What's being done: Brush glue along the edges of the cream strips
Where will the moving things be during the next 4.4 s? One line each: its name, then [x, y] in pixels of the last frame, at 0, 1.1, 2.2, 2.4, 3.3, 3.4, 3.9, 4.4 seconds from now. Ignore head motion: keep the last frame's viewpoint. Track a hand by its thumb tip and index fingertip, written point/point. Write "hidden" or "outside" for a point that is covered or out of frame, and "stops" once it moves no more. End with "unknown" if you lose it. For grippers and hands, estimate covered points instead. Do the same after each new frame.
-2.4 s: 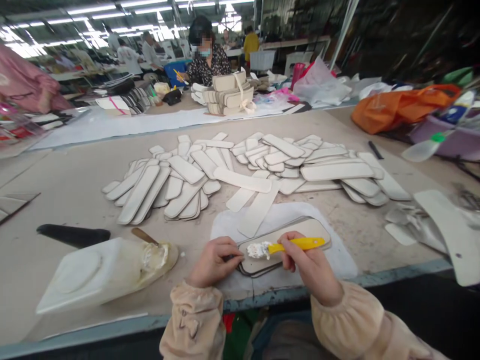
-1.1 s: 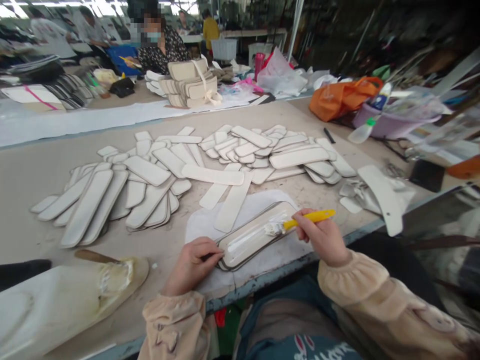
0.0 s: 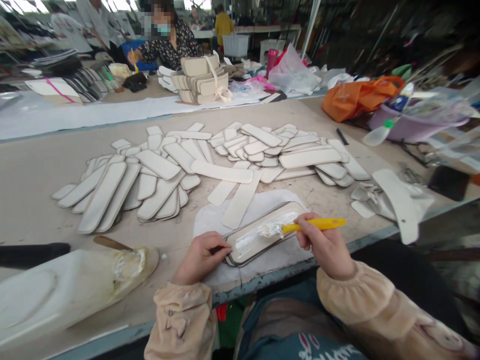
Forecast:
yellow-handled glue brush: [303, 226] [288, 231] [330, 217] [366, 201] [405, 169] [405, 171] [407, 175] [389, 187]
thin cream strip: [222, 172] [222, 172] [222, 172] [222, 172] [237, 151] [239, 148] [252, 130] [307, 196]
left hand: [231, 249]/[231, 252] [232, 249]/[231, 253] [231, 248]/[230, 253] [233, 249]/[228, 252] [256, 175]/[250, 174] [257, 174]/[251, 173] [274, 118]/[264, 123] [295, 216]/[284, 210]
right hand: [301, 219]/[297, 224] [286, 225]/[284, 230] [326, 210]/[323, 223] [371, 192]/[361, 198] [409, 164]/[403, 167] [409, 165]/[403, 167] [404, 173]/[388, 169] [374, 191]/[376, 191]

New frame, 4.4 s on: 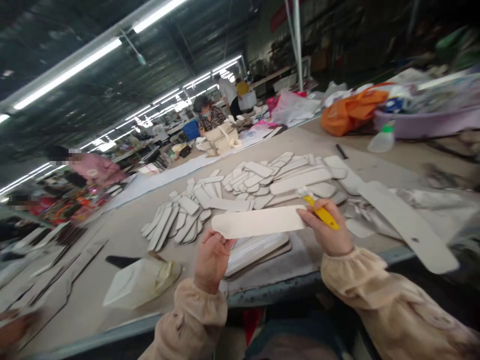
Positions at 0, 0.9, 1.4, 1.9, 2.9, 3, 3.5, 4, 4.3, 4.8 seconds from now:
yellow-handled glue brush: [319, 208] [282, 223] [281, 224] [280, 225] [287, 219] [287, 219] [260, 242] [290, 227] [290, 228] [292, 215]
thin cream strip: [259, 221] [249, 251] [252, 249] [250, 252] [252, 252] [252, 252] [250, 253] [251, 251] [258, 250] [249, 243]
left hand: [220, 235]/[219, 232] [222, 270]/[220, 281] [225, 270]/[222, 281] [223, 266]/[220, 266] [228, 264]/[220, 259] [228, 264]/[220, 259] [228, 265]/[220, 260] [228, 265]/[220, 259] [226, 268]/[221, 260] [220, 268]/[214, 268]
right hand: [302, 213]/[315, 212] [272, 231]/[279, 229] [270, 233]/[280, 229] [272, 231]/[281, 229] [277, 228]/[282, 225] [277, 228]/[282, 225] [255, 252]/[257, 250] [282, 234]/[285, 229] [277, 234]/[284, 228] [277, 224]/[288, 218]

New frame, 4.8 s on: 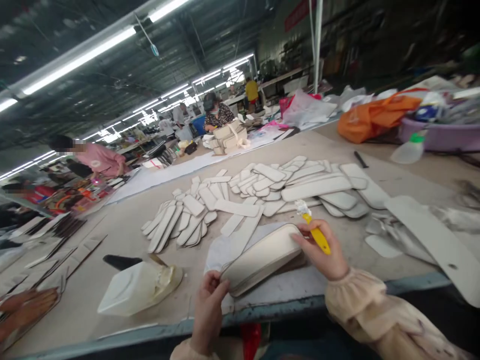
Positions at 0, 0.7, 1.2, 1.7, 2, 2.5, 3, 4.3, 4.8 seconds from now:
yellow-handled glue brush: [313, 228] [381, 212] [382, 210] [373, 214] [374, 214] [377, 212] [375, 216] [361, 212] [355, 211]
dark-edged rounded beige panel: [261, 257] [329, 264] [332, 272] [325, 273] [332, 272] [339, 282] [336, 278] [330, 278] [323, 269]
thin cream strip: [261, 255] [328, 264] [331, 272] [325, 273] [332, 272] [338, 282] [335, 278] [329, 278] [322, 269]
left hand: [229, 282]/[222, 280] [307, 294]/[307, 292] [320, 304]/[305, 296] [318, 309]/[305, 292] [301, 295]/[317, 301] [332, 314]/[326, 296] [328, 282]/[325, 283] [322, 281]/[325, 282] [320, 275]/[320, 278]
right hand: [295, 238]/[308, 231] [355, 214]/[372, 211] [358, 213]/[374, 210] [351, 219]/[369, 212] [349, 220]/[370, 212] [351, 223]/[368, 215] [351, 222]/[368, 217] [337, 217]/[352, 211] [330, 216]/[345, 208]

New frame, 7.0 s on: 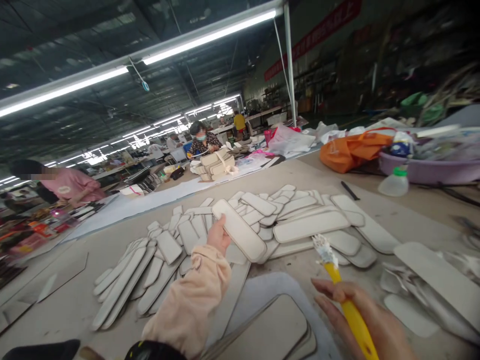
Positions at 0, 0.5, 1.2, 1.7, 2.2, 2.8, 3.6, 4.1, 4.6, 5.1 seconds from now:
yellow-handled glue brush: [347, 303] [344, 303] outside outside [306, 328] outside outside outside outside outside
right hand: [325, 307]/[338, 307] [326, 307]/[330, 301] outside/[286, 358] outside [295, 314]/[300, 322] outside outside outside [265, 352]/outside outside

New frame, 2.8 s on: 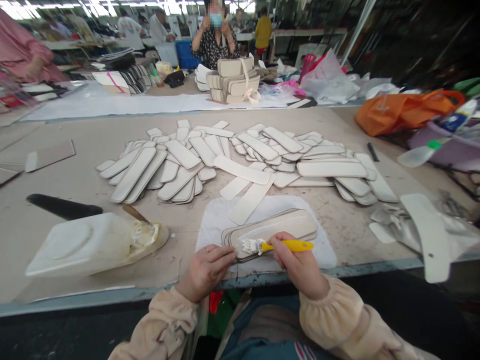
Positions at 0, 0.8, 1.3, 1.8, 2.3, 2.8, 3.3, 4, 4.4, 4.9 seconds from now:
yellow-handled glue brush: [277, 246] [264, 269] [293, 244] [305, 236] [310, 247] [438, 207] [444, 195] [440, 198] [407, 196] [367, 211]
thin cream strip: [241, 170] [241, 170] [241, 170] [241, 170] [241, 170] [241, 170] hidden hidden [275, 143] [288, 232]
left hand: [232, 261]/[239, 256] [231, 262]/[239, 256] [231, 261]/[239, 256] [230, 261]/[239, 257] [233, 261]/[242, 256] [234, 251]/[238, 248] [275, 179]/[269, 177] unknown
right hand: [276, 238]/[272, 246] [260, 267]/[258, 270] [285, 240]/[283, 244] [301, 229]/[295, 235] [310, 241]/[302, 248] [434, 194]/[406, 202] [447, 183]/[422, 188] [440, 185]/[416, 189] [400, 196]/[389, 191] [346, 218]/[359, 213]

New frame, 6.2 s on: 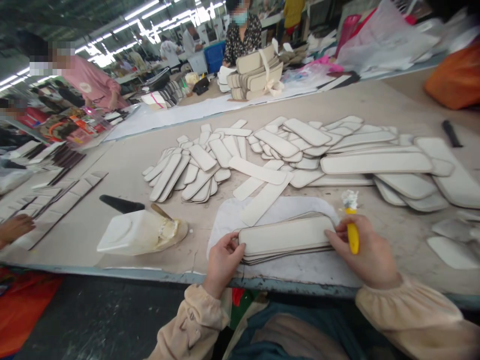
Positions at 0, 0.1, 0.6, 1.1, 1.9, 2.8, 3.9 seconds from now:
yellow-handled glue brush: [352, 223] [348, 222] [349, 220] [354, 224] [435, 243] [452, 245] [440, 226]
dark-edged rounded beige panel: [286, 237] [286, 237] [278, 237] [292, 235] [339, 226] [330, 208] [319, 196]
thin cream strip: [286, 235] [280, 236] [278, 235] [290, 233] [327, 222] [319, 206] [305, 194]
left hand: [240, 245]/[238, 237] [242, 244]/[238, 236] [246, 243]/[234, 239] [246, 229]/[238, 225] [296, 168]/[295, 165] [270, 167]/[277, 160] [273, 167]/[275, 157]
right hand: [326, 231]/[339, 225] [327, 231]/[338, 225] [333, 231]/[339, 221] [332, 238]/[346, 231] [397, 245]/[412, 241] [405, 240]/[424, 238] [408, 232]/[429, 230]

